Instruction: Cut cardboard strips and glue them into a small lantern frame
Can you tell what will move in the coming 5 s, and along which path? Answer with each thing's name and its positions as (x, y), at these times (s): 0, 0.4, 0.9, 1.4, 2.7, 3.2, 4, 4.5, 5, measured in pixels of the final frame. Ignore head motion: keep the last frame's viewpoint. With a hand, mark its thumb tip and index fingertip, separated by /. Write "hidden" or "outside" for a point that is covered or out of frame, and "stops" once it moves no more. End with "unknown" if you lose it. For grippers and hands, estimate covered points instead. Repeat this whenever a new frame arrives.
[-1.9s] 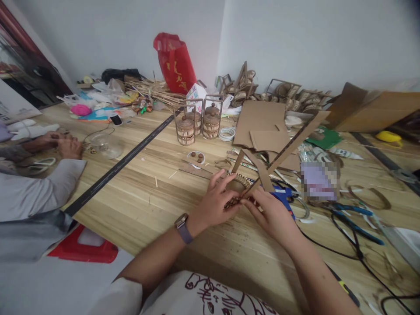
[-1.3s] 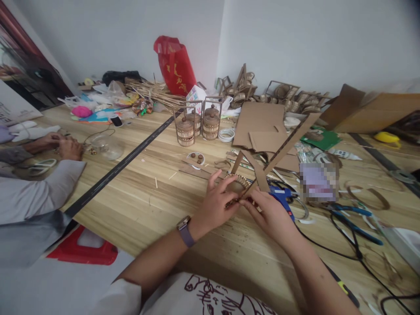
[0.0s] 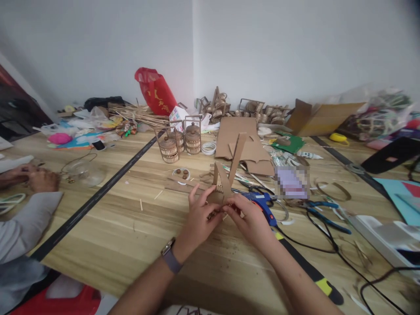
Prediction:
left hand: (220, 211)/(222, 209) (221, 212)/(220, 212) (220, 212)/(219, 212) (219, 213)/(218, 212) (213, 200)/(212, 187) (230, 190)/(229, 173) (230, 200)/(221, 173) (230, 201)/(223, 188) (228, 198)/(225, 211)

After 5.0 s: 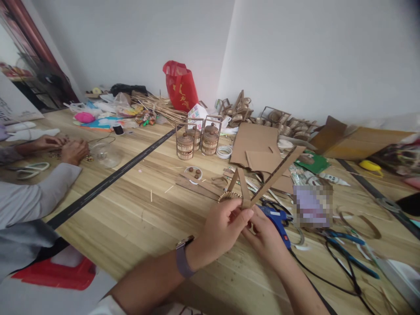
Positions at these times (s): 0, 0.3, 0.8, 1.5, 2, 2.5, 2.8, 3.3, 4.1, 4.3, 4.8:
left hand: (252, 210)/(244, 223) (250, 208)/(245, 220) (248, 206)/(231, 218) (248, 206)/(230, 216) (249, 206)/(230, 215) (248, 207)/(229, 215) (250, 208)/(229, 213) (250, 207)/(229, 215) stops

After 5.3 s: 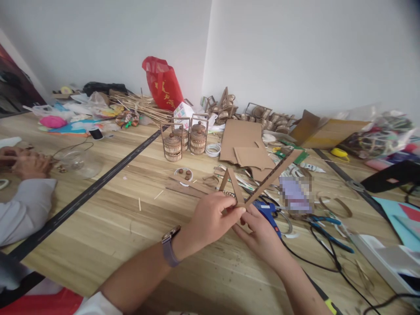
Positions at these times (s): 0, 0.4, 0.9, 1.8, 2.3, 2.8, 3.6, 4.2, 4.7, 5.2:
round ribbed cardboard tray: (226, 195) (228, 197) (228, 198) (212, 198) (212, 198) (218, 195) (226, 196) stops
black-handled scissors: hidden (268, 192) (268, 192) (268, 192) (268, 192) (268, 192) (268, 192) (268, 192) (267, 190) (288, 185)
left hand: (240, 207)/(224, 218) (241, 207)/(225, 218) (241, 206)/(225, 218) (247, 210)/(232, 223) (244, 209)/(236, 221) (243, 209)/(237, 221) (243, 206)/(227, 219) (241, 206)/(231, 219) (241, 205)/(240, 213) (240, 204)/(233, 218)
right hand: (234, 219)/(234, 224) (250, 220)/(246, 213) (305, 230)/(303, 234) (280, 230)/(281, 231) (257, 212)/(257, 206) (251, 207)/(250, 206) (310, 212)/(307, 216) (274, 200)/(273, 200) (257, 199)/(254, 193) (282, 193)/(275, 182)

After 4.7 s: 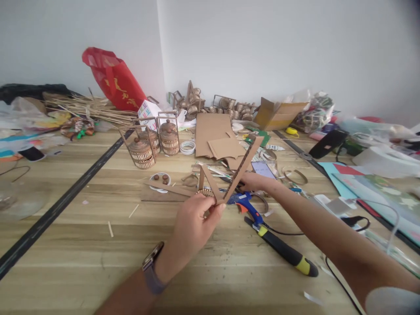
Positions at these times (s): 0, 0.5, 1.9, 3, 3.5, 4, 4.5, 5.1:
cardboard lantern base with strip handle: (211, 192) (210, 191) (210, 192) (211, 197) (214, 199) stops
round ribbed cardboard tray: (205, 194) (205, 194) (204, 197) (205, 198) (208, 200) stops
black-handled scissors: (241, 181) (258, 174) (258, 207) (269, 212) (276, 215) (276, 216) (272, 215) (264, 213)
left hand: (220, 203)/(221, 210) (219, 202)/(215, 218) (221, 206)/(220, 218) (225, 204)/(225, 209) stops
right hand: (237, 187)/(233, 182) (256, 177)/(248, 169) (252, 207)/(256, 209) (250, 216)/(252, 208) (246, 221)/(245, 204) (243, 223)/(240, 202) (245, 224)/(244, 208) (242, 223)/(247, 208)

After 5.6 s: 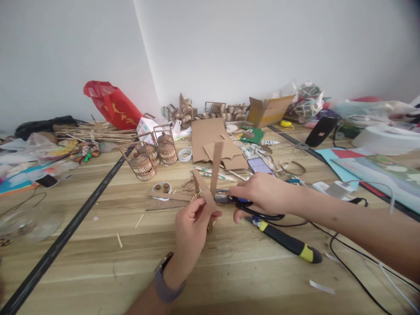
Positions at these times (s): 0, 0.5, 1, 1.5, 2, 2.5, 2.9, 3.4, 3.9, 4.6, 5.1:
cardboard lantern base with strip handle: (205, 198) (207, 199) (207, 200) (204, 199) (202, 199) (202, 201) (204, 210) (206, 211) (207, 209) (211, 212) (214, 220)
round ribbed cardboard tray: (200, 201) (206, 205) (206, 206) (200, 203) (196, 205) (198, 204) (201, 208) (204, 207) (205, 206) (211, 213) (208, 222)
black-handled scissors: (240, 202) (243, 178) (234, 174) (232, 178) (227, 188) stops
left hand: (214, 200)/(216, 204) (213, 200)/(214, 202) (213, 201)/(214, 204) (212, 200)/(213, 204) (207, 202)/(210, 200) (206, 205)/(210, 199) (189, 194)/(187, 187) (199, 204)/(195, 193) (203, 204)/(194, 185) (204, 215)/(194, 200) (229, 185)/(238, 179)
right hand: (230, 215)/(237, 203) (238, 185)/(239, 178) (230, 178)/(231, 173) (210, 186)/(220, 195) (208, 206)/(217, 210) (209, 205)/(212, 206) (212, 198)/(213, 202) (215, 197)/(215, 198) (220, 193)/(221, 193) (228, 190)/(227, 190) (228, 190)/(224, 189)

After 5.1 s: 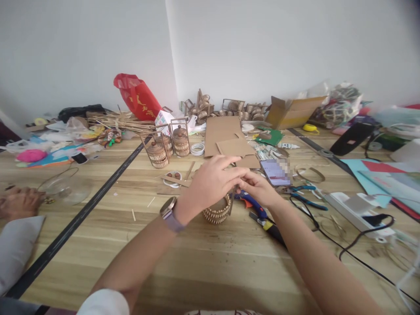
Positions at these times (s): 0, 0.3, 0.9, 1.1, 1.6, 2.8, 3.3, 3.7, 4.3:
cardboard lantern base with strip handle: (219, 208) (219, 210) (215, 206) (215, 206) (214, 206) (216, 199) stops
round ribbed cardboard tray: (217, 207) (217, 207) (217, 207) (217, 207) (217, 207) (214, 197) (214, 199) (183, 223) (176, 216)
left hand: (238, 178)/(248, 173) (236, 180)/(240, 185) (233, 176)/(236, 181) (234, 176)/(237, 180) (233, 172)/(238, 166) (194, 189)/(201, 179) (218, 207)/(217, 210) (184, 236)/(185, 239) (230, 220)/(221, 215)
right hand: (236, 183)/(232, 183) (236, 185)/(232, 185) (229, 199)/(228, 195) (228, 198)/(228, 196) (225, 197)/(225, 193) (226, 199)/(228, 197) (229, 199)/(230, 196) (232, 198)/(234, 195) (228, 203)/(230, 199)

